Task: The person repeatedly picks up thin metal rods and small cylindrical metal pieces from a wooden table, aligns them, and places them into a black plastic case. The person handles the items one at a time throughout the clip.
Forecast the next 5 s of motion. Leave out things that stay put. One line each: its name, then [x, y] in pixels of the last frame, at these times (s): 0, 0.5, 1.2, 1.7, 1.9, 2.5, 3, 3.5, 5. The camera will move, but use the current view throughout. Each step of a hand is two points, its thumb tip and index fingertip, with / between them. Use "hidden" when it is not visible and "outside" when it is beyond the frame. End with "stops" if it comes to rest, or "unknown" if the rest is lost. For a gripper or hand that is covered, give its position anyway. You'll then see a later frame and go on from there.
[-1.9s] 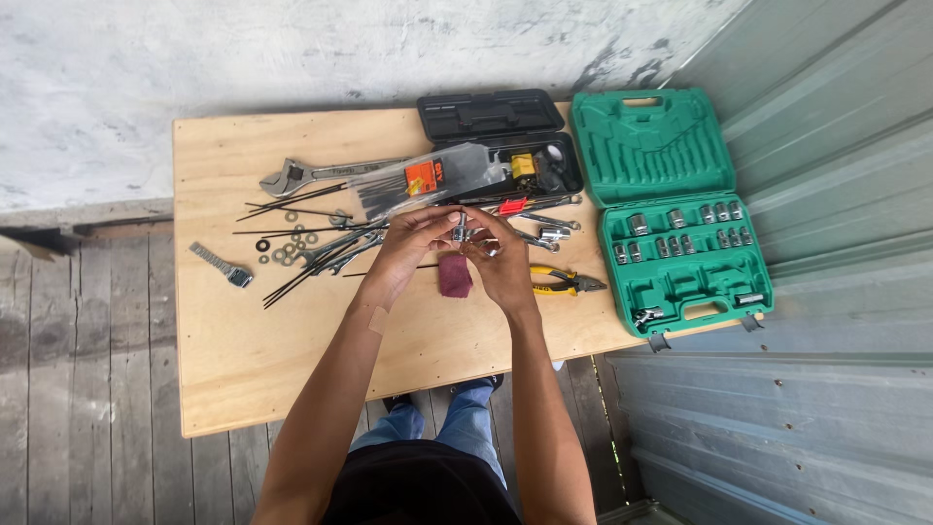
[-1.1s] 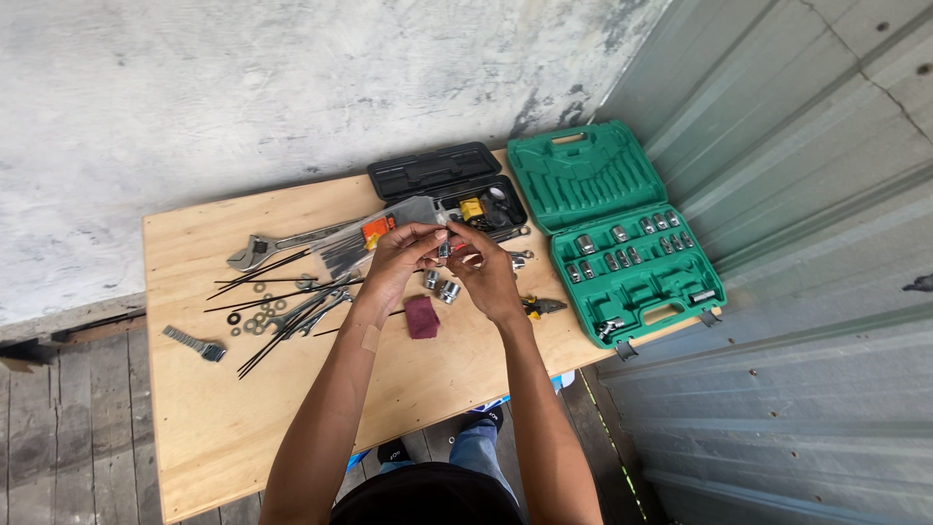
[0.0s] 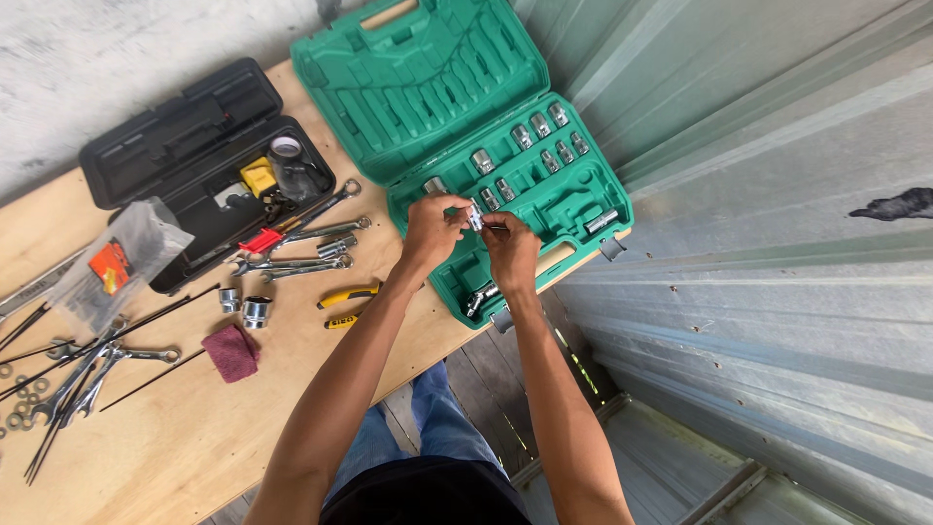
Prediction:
small chrome socket: [474, 217] [464, 227] [452, 225] stops
black cable tie: hidden hidden hidden hidden hidden [54, 371] [40, 377] outside outside
left hand: [469, 210]/[472, 204] [458, 217]/[456, 211] [337, 237]/[339, 233] [111, 346]/[109, 340] [68, 379]/[59, 370] [34, 390]/[43, 384] [17, 386]/[21, 388] outside outside
right hand: [485, 228]/[486, 218] [473, 237]/[476, 225] [379, 238]/[372, 226] [175, 325]/[165, 319] [142, 354]/[129, 341] [68, 376]/[63, 361] [58, 368]/[54, 361] [30, 375]/[12, 363] outside

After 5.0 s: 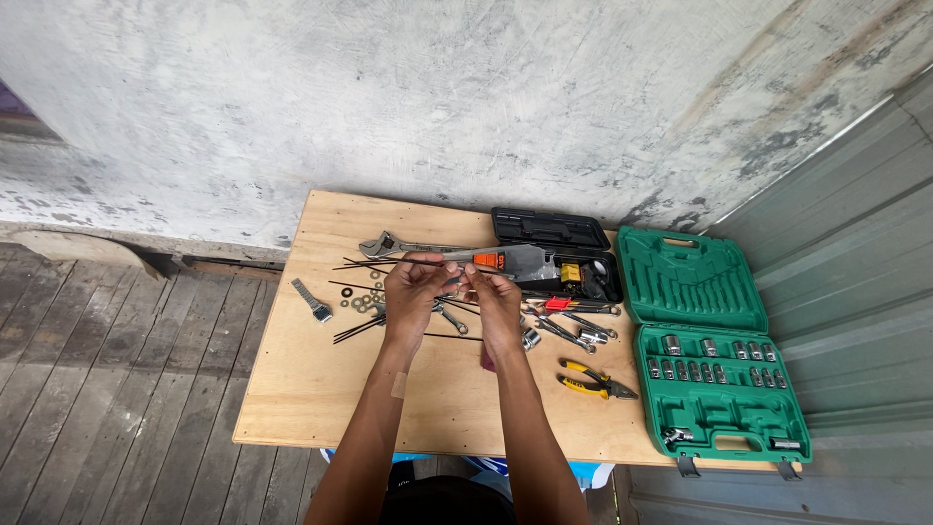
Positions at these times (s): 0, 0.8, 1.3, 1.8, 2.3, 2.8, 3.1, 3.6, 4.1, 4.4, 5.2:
black cable tie: [430, 262] [472, 266] [470, 269] [468, 272] [471, 273] [473, 272] [481, 278] [484, 274] [488, 274] [503, 276] [578, 287]
left hand: [451, 265]/[445, 258] [447, 261]/[443, 252] [455, 264]/[450, 256] [456, 268]/[451, 260] [443, 267]/[437, 259] [451, 268]/[445, 257] [476, 276]/[467, 266] [459, 271]/[452, 262] [467, 267]/[467, 265] [486, 271]/[485, 267] [554, 287]/[552, 278]
right hand: [470, 269]/[461, 267] [519, 272]/[503, 265] [514, 273]/[496, 269] [511, 275]/[495, 268] [523, 277]/[507, 276] [515, 276]/[502, 272] [492, 282]/[480, 280] [532, 280]/[517, 271] [535, 285]/[516, 281] [549, 288]/[535, 283] [625, 293]/[620, 286]

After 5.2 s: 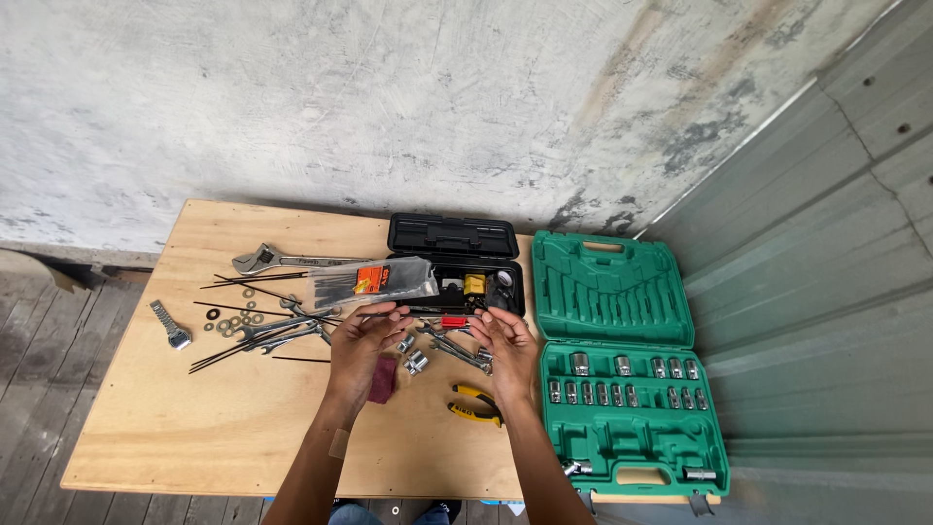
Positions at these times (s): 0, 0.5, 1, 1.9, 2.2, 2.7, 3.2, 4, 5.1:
black cable tie: [430, 314] [457, 270] [459, 271] hidden hidden hidden hidden hidden hidden
black cable tie: hidden hidden hidden hidden hidden [241, 289] [249, 294] [291, 315] [410, 320]
left hand: [393, 316]/[395, 305] [405, 317]/[390, 277] [404, 315]/[405, 250] [403, 303]/[397, 248] [359, 317]/[348, 278] [232, 345]/[225, 326] [248, 320]/[249, 307] [299, 316]/[300, 313] [377, 319]/[369, 311]
right hand: [489, 318]/[488, 309] [525, 273]/[524, 267] [527, 277]/[526, 272] [433, 275]/[425, 274] [413, 278]/[407, 273] [298, 313]/[293, 308] [276, 315]/[280, 311] [336, 324]/[334, 318] [462, 313]/[450, 311]

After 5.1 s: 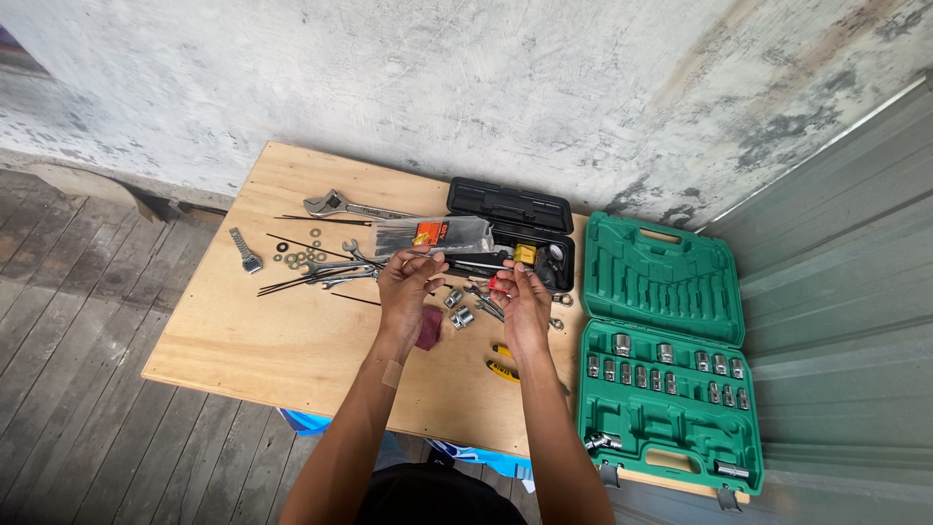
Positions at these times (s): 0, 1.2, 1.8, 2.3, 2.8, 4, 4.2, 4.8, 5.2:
black cable tie: [469, 264] [470, 268] [474, 270] [475, 270] [475, 270] [468, 274] [477, 279] [485, 264] [494, 248]
left hand: [438, 258]/[430, 250] [446, 265]/[439, 257] [446, 265]/[440, 256] [446, 265]/[439, 257] [439, 263]/[432, 251] [457, 269]/[453, 262] [474, 279]/[470, 270] [433, 253]/[429, 249] [438, 235]/[439, 232]
right hand: [520, 267]/[507, 264] [521, 275]/[505, 271] [513, 275]/[499, 268] [528, 277]/[513, 274] [527, 277]/[513, 270] [506, 280]/[492, 271] [492, 281]/[479, 273] [546, 273]/[534, 266] [554, 253]/[561, 242]

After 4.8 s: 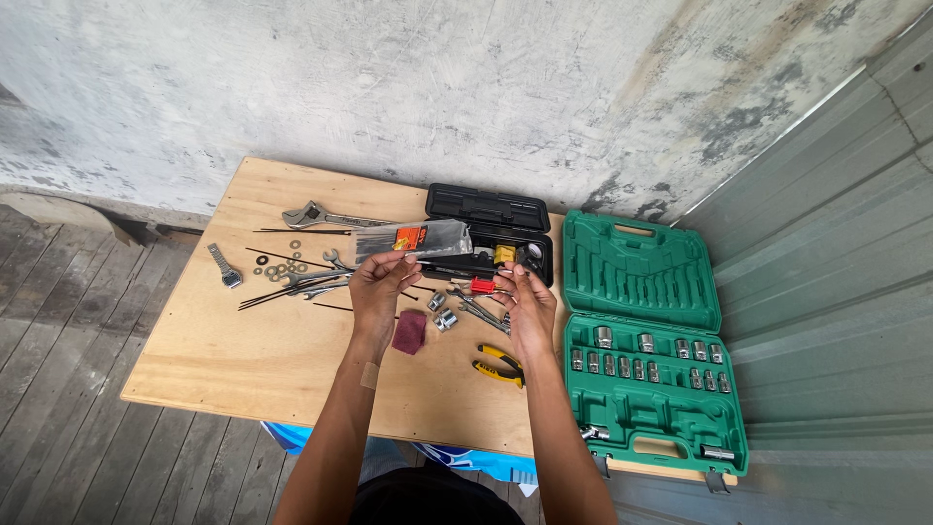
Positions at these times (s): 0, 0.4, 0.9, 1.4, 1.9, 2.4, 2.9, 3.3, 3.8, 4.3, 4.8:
black cable tie: [461, 265] [468, 251] [491, 231] [481, 238] hidden hidden hidden hidden hidden hidden hidden
black cable tie: [303, 230] [303, 230] [303, 230] [303, 230] [303, 230] [303, 230] [303, 230] [285, 239] [280, 250] [291, 242] [388, 244]
left hand: [408, 258]/[405, 254] [413, 240]/[414, 238] [441, 252]/[434, 215] [436, 268]/[445, 211] [432, 265]/[439, 211] [384, 269]/[377, 229] [273, 270]/[268, 248] [264, 259]/[260, 236] [258, 251]/[255, 255] [262, 247]/[262, 245] [358, 231]/[363, 237]
right hand: [520, 271]/[509, 265] [527, 251]/[534, 241] [556, 239]/[560, 232] [535, 242]/[541, 237] [455, 234]/[445, 237] [425, 236]/[420, 228] [333, 250]/[330, 243] [319, 249]/[316, 238] [307, 248]/[306, 244] [325, 243]/[328, 242] [432, 244]/[424, 240]

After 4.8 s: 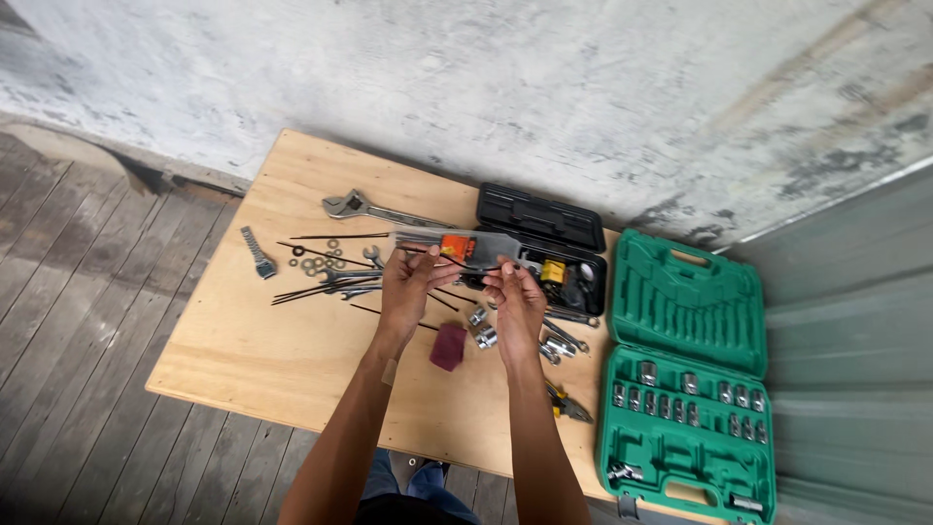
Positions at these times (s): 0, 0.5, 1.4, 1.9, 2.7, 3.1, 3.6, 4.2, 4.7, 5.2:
black cable tie: [461, 264] [503, 295] [538, 299] [516, 294] [513, 304] [538, 301] [514, 301] [537, 299] [532, 303] [536, 294]
left hand: [433, 249]/[435, 253] [526, 296]/[505, 288] [507, 289]/[492, 276] [524, 298]/[512, 288] [542, 310]/[534, 302] [500, 289]/[490, 282] [530, 309]/[524, 297] [491, 286]/[484, 280] [486, 285]/[477, 274] [483, 280]/[473, 269]
right hand: [509, 269]/[499, 261] [538, 299]/[526, 294] [594, 307]/[572, 293] [572, 308]/[554, 297] [553, 312]/[536, 299] [602, 311]/[583, 301] [552, 311]/[536, 296] [603, 309]/[587, 299] stops

